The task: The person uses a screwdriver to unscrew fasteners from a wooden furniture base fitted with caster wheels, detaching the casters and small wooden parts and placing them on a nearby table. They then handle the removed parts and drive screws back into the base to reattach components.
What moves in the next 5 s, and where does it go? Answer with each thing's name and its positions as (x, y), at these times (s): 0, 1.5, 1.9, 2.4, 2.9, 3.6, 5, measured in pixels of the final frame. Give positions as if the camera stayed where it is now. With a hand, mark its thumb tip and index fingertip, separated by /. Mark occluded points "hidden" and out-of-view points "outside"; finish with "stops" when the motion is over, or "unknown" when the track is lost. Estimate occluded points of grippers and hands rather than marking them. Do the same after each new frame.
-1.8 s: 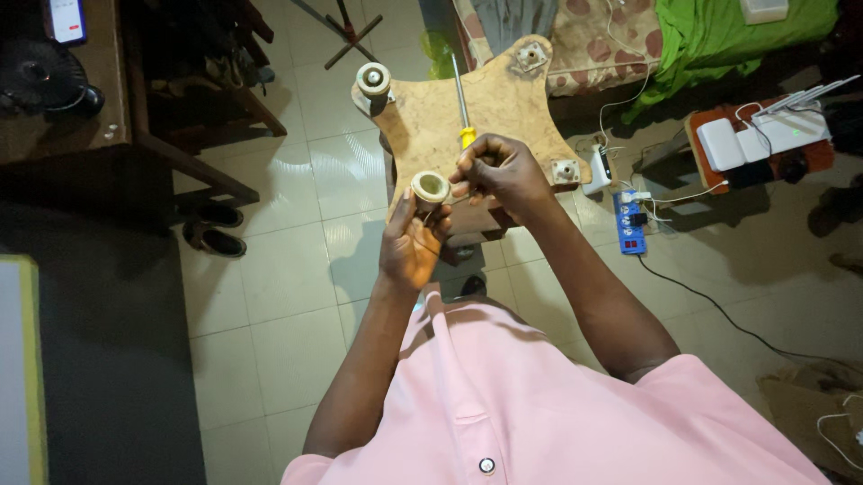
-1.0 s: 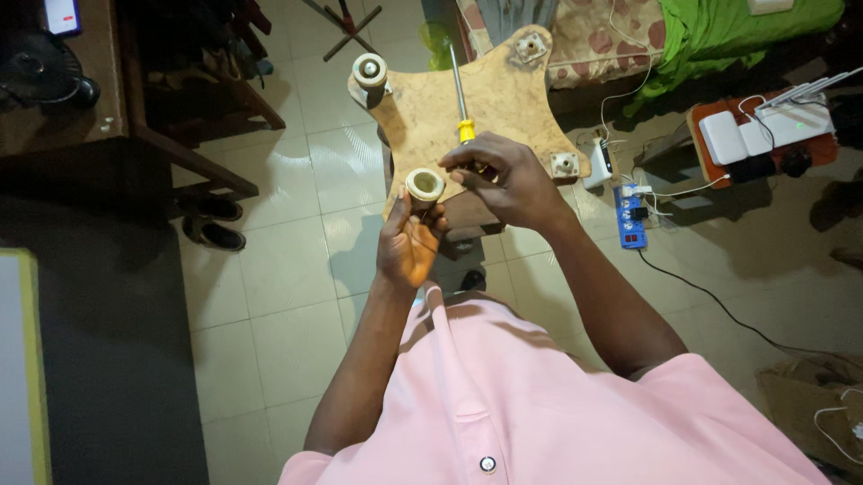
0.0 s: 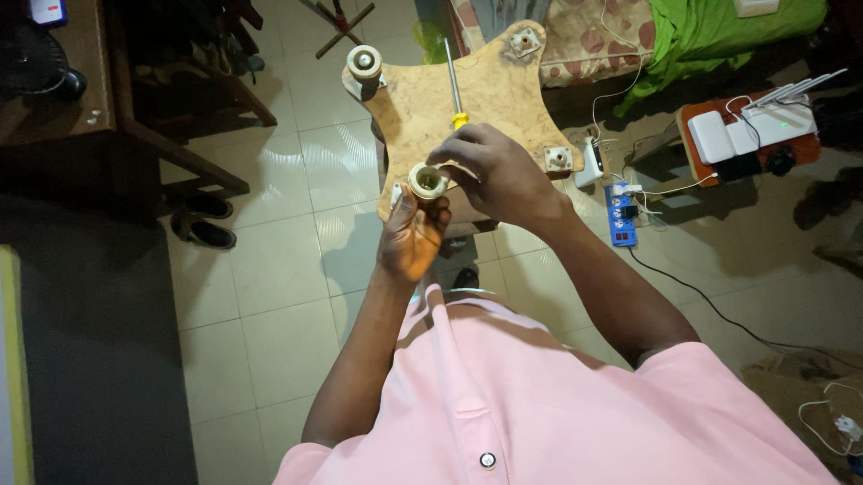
cream cylindrical furniture leg: (427, 185) (392, 173) (396, 182) (413, 190) (418, 191) (414, 186) (411, 170)
small metal screw: hidden (441, 169) (468, 151) (442, 159) (419, 180) hidden hidden
left hand: (402, 189)/(429, 182) (410, 176)/(396, 150) (371, 177)/(397, 167) (388, 185)/(413, 175) (394, 185)/(419, 173) (388, 183)/(410, 172) (394, 187)/(401, 174)
right hand: (448, 174)/(434, 160) (453, 170)/(434, 160) (458, 148)/(450, 154) (447, 171)/(439, 149) (429, 181)/(423, 171) (425, 172)/(419, 158) (424, 193)/(419, 174)

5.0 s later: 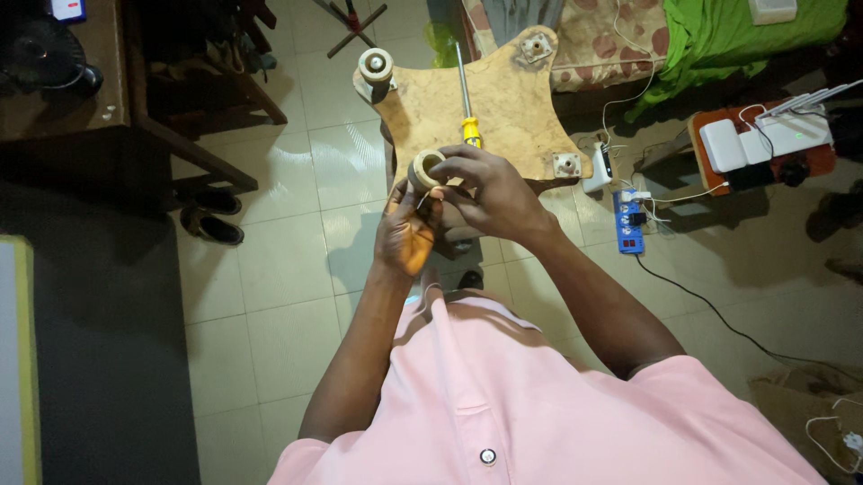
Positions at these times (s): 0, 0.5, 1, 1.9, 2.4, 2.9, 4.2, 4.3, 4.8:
cream cylindrical furniture leg: (426, 171) (432, 173) (434, 174) (434, 177) (434, 190) (431, 188) (505, 118) (509, 118) (510, 112)
yellow and black screwdriver: (468, 112) (468, 112) (468, 112) (468, 112) (468, 112) (502, 102) (694, 43) (699, 40) (703, 34)
small metal screw: hidden hidden hidden hidden (434, 190) (430, 189) (503, 121) (507, 120) hidden
left hand: (409, 187)/(417, 175) (414, 184)/(436, 177) (419, 193)/(425, 179) (423, 192)/(434, 185) (449, 206)/(428, 164) (451, 207)/(427, 167) (525, 134)/(498, 96) (526, 133)/(500, 95) (525, 127)/(504, 88)
right hand: (439, 193)/(435, 174) (449, 197)/(444, 177) (450, 198)/(439, 168) (444, 200)/(446, 178) (445, 213)/(451, 155) (496, 151)/(519, 119) (706, 14)/(700, 6) (703, 11)/(695, 3) (692, 12)/(691, 1)

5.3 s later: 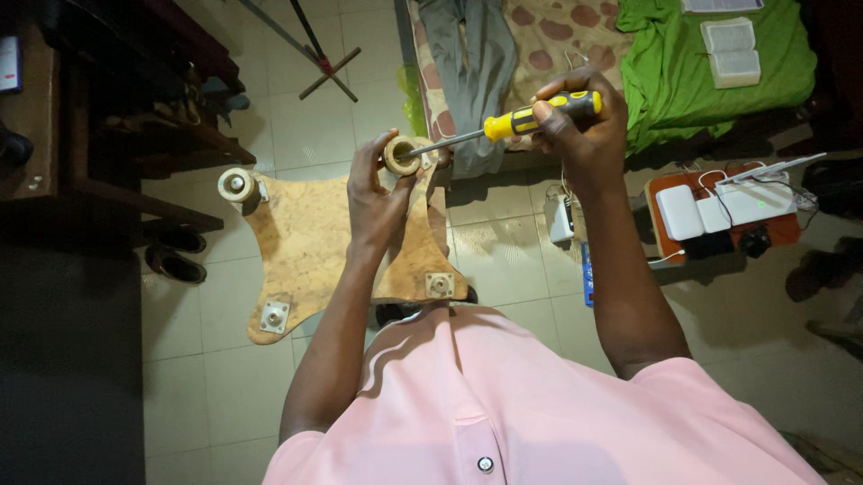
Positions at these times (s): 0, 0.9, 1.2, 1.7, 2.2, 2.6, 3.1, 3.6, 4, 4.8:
cream cylindrical furniture leg: (403, 156) (397, 152) (407, 154) (410, 154) (414, 149) (414, 151) (415, 154) (420, 156) (429, 156) (452, 156)
yellow and black screwdriver: (500, 127) (409, 108) (390, 114) (398, 121) (401, 115) (415, 100) (417, 86) (419, 92) (434, 110) (464, 103)
left hand: (422, 173)/(395, 131) (403, 173)/(394, 133) (417, 173)/(404, 134) (423, 173)/(409, 139) (414, 170)/(414, 133) (423, 172)/(420, 132) (419, 167)/(419, 137) (418, 175)/(422, 137) (436, 179)/(430, 133) (439, 171)/(439, 140)
right hand: (540, 107)/(552, 95) (419, 76)/(422, 35) (371, 93)/(386, 51) (371, 95)/(382, 58) (378, 79)/(376, 49) (410, 51)/(420, 42) (435, 38)/(436, 39) (417, 36)/(428, 45) (406, 75)/(448, 34) (443, 83)/(418, 43)

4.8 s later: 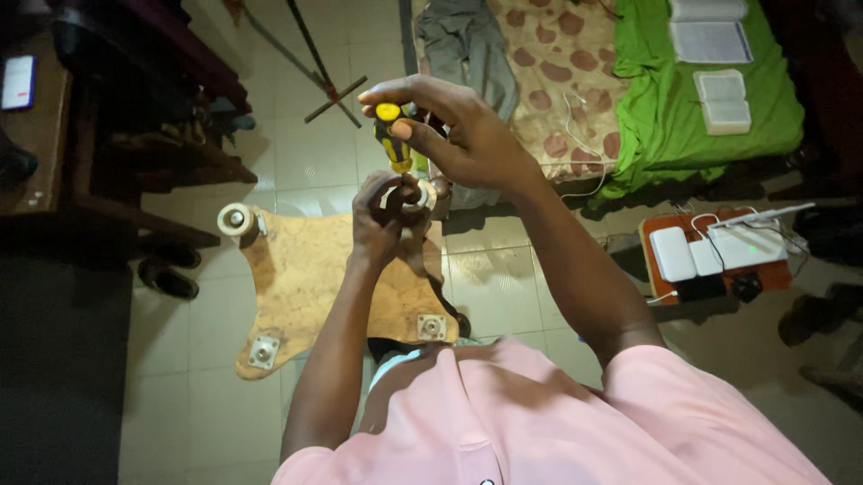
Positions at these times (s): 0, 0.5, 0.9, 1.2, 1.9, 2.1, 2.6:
cream cylindrical furniture leg: (418, 197) (406, 189) (394, 180) (395, 186) (385, 184) stops
yellow and black screwdriver: (399, 154) (381, 144) (348, 127) (346, 126) (354, 140) (346, 147) (335, 142)
left hand: (405, 209)/(406, 181) (403, 190)/(399, 169) (373, 196)/(388, 159) (373, 198)/(394, 161) (382, 192)/(380, 168) stops
right hand: (392, 134)/(374, 97) (357, 126)/(382, 87) (350, 97)/(354, 64) (349, 105)/(354, 51) (341, 125)/(368, 87) (329, 138)/(345, 91) (333, 125)/(322, 87)

